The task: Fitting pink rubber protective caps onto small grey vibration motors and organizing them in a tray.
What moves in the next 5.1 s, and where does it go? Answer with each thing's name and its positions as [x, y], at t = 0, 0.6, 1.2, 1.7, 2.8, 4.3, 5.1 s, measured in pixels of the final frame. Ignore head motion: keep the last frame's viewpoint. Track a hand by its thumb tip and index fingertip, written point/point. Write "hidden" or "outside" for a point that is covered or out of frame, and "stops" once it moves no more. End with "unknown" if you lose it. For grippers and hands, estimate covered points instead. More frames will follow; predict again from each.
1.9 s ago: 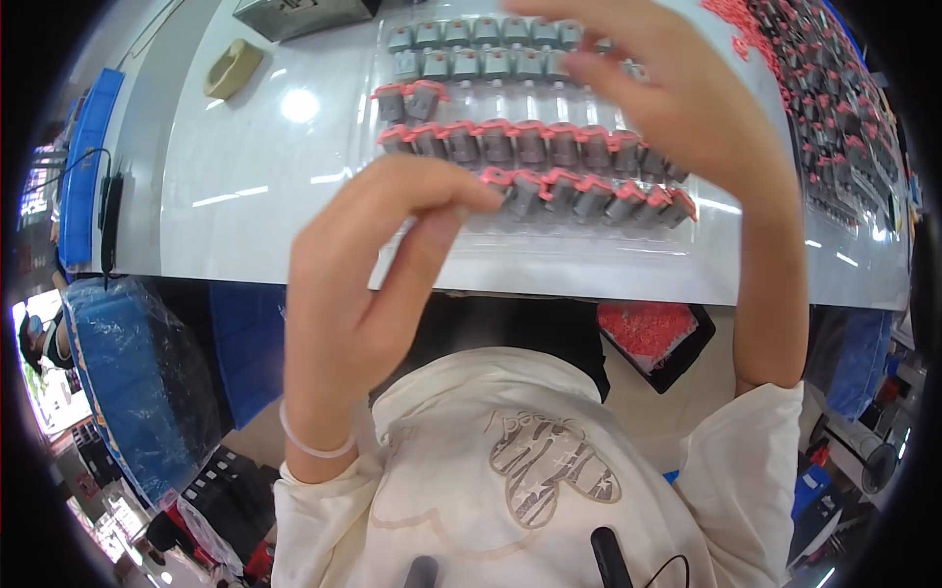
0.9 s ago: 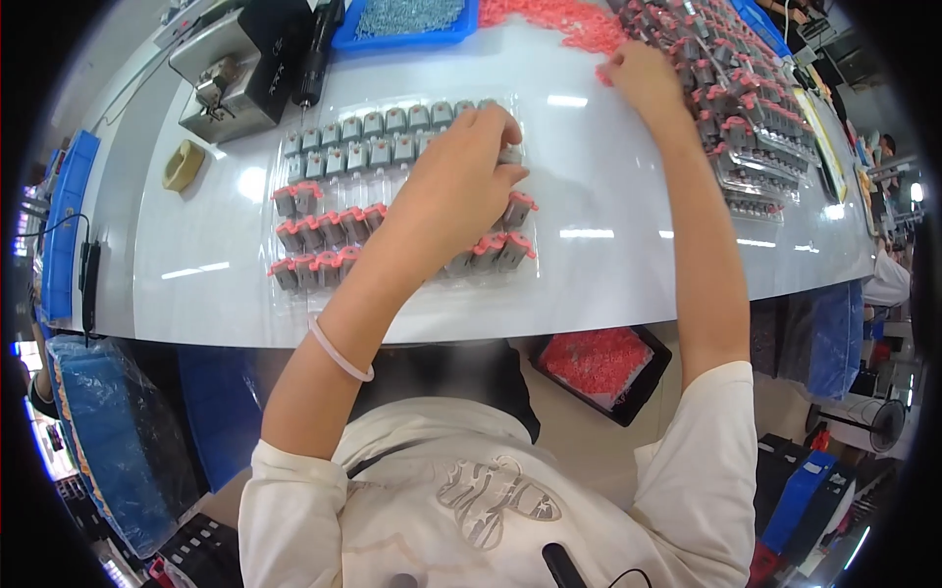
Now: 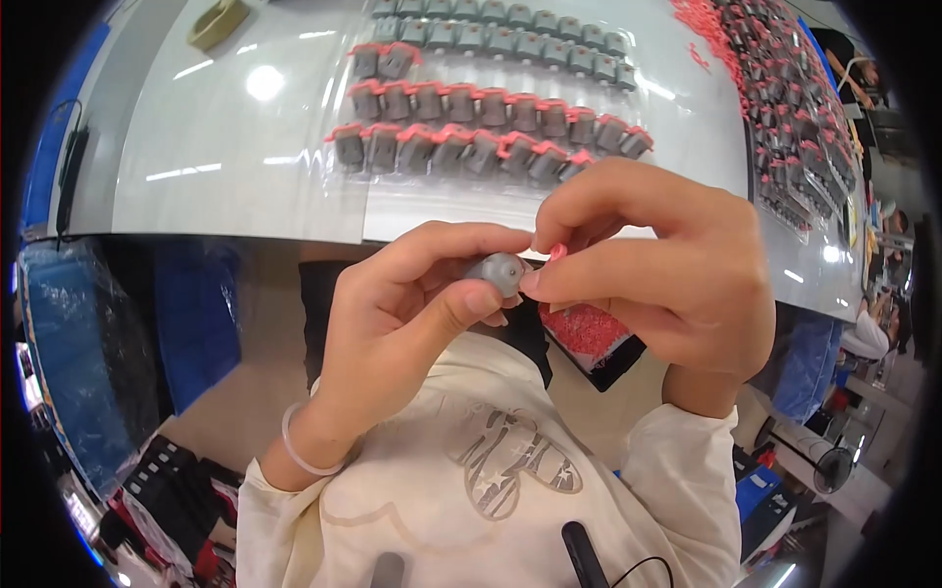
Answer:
small grey motor: [497, 273] [462, 278] [517, 325] [472, 241] [440, 57] [460, 52] [628, 53]
pink rubber cap: [558, 253] [472, 261] [525, 319] [470, 225] [435, 50] [459, 37] [639, 38]
bunch of grey motors: [399, 31] [399, 31] [399, 31] [399, 31] [399, 31] [335, 27] [347, 8]
left hand: [497, 290]/[502, 219] [474, 306]/[445, 232] [534, 353]/[478, 280] [462, 259]/[445, 180] [366, 40]/[389, 19] outside outside
right hand: [579, 281]/[560, 275] [475, 312]/[478, 256] [522, 348]/[548, 337] [487, 259]/[479, 221] [439, 58]/[456, 42] [465, 44]/[482, 33] [644, 54]/[652, 40]

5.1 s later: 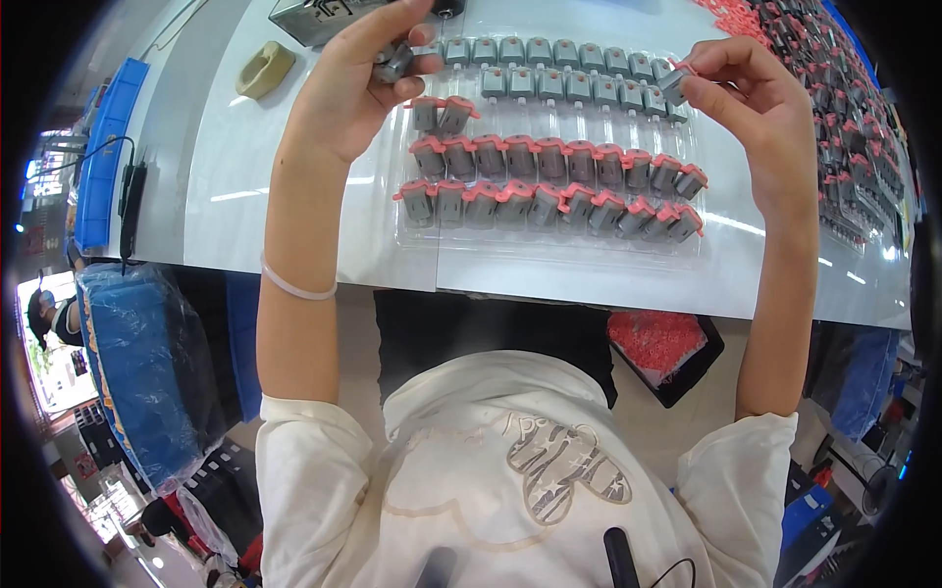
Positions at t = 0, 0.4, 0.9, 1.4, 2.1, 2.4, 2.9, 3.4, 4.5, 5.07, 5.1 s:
small grey motor: [674, 85] [578, 78] [488, 112] stops
pink rubber cap: [683, 68] [573, 63] [483, 93] [486, 97] [495, 103] stops
bunch of grey motors: [395, 63] [424, 94] [416, 97] [415, 103] [367, 121] [365, 185] [354, 221] [357, 230] [497, 273] [550, 357] [543, 363]
bunch of grey motors: [521, 82] [521, 82] [521, 82] [521, 82] [521, 82] [520, 84] [525, 84] [530, 78] [630, 69] [569, 329] [564, 337]
left hand: [403, 12]/[428, 18] [471, 110]/[454, 98] [462, 105]/[447, 96] [459, 102]/[446, 94] [428, 116]/[421, 105] [422, 159]/[424, 160] [404, 196]/[410, 192] [408, 204]/[411, 203] [478, 196]/[544, 226] [550, 257]/[615, 283] [548, 270]/[604, 296]
right hand: [689, 86]/[695, 70] [583, 78]/[592, 62] [485, 102]/[496, 88] [491, 103]/[498, 88] [533, 83]/[501, 66] [532, 98]/[493, 74] [530, 97]/[503, 74] [532, 89]/[513, 71] [648, 80]/[613, 53] [641, 254]/[598, 200] [638, 196]/[592, 147]

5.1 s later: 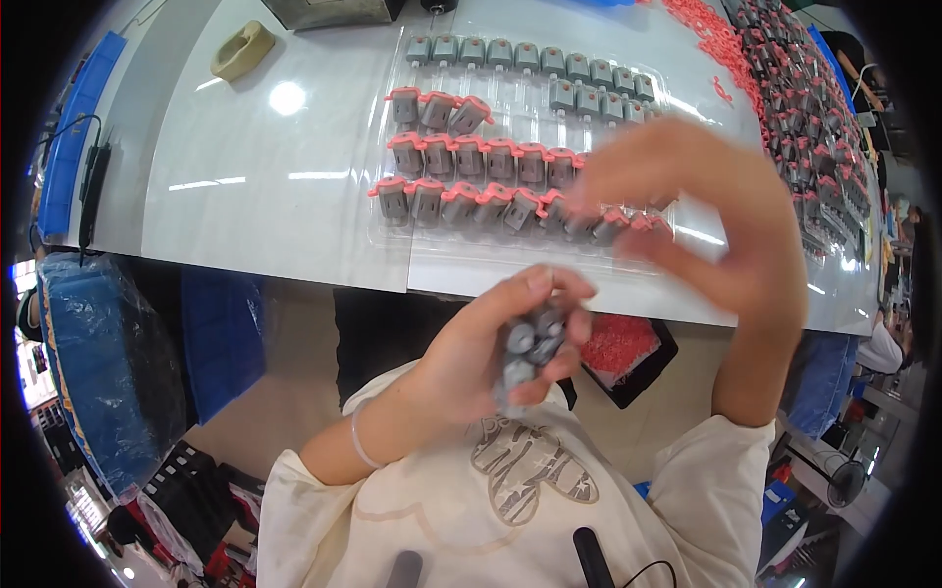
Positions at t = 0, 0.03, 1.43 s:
bunch of grey motors: [523, 360] [516, 367] [495, 373]
bunch of grey motors: [542, 332] [536, 340] [507, 358]
bunch of grey motors: [608, 104] [608, 104] [641, 119]
left hand: [525, 261]/[586, 288] [521, 274]/[575, 300] [507, 318]/[524, 337]
right hand: [619, 260]/[582, 207] [616, 204]/[577, 155] [624, 131]/[626, 105]

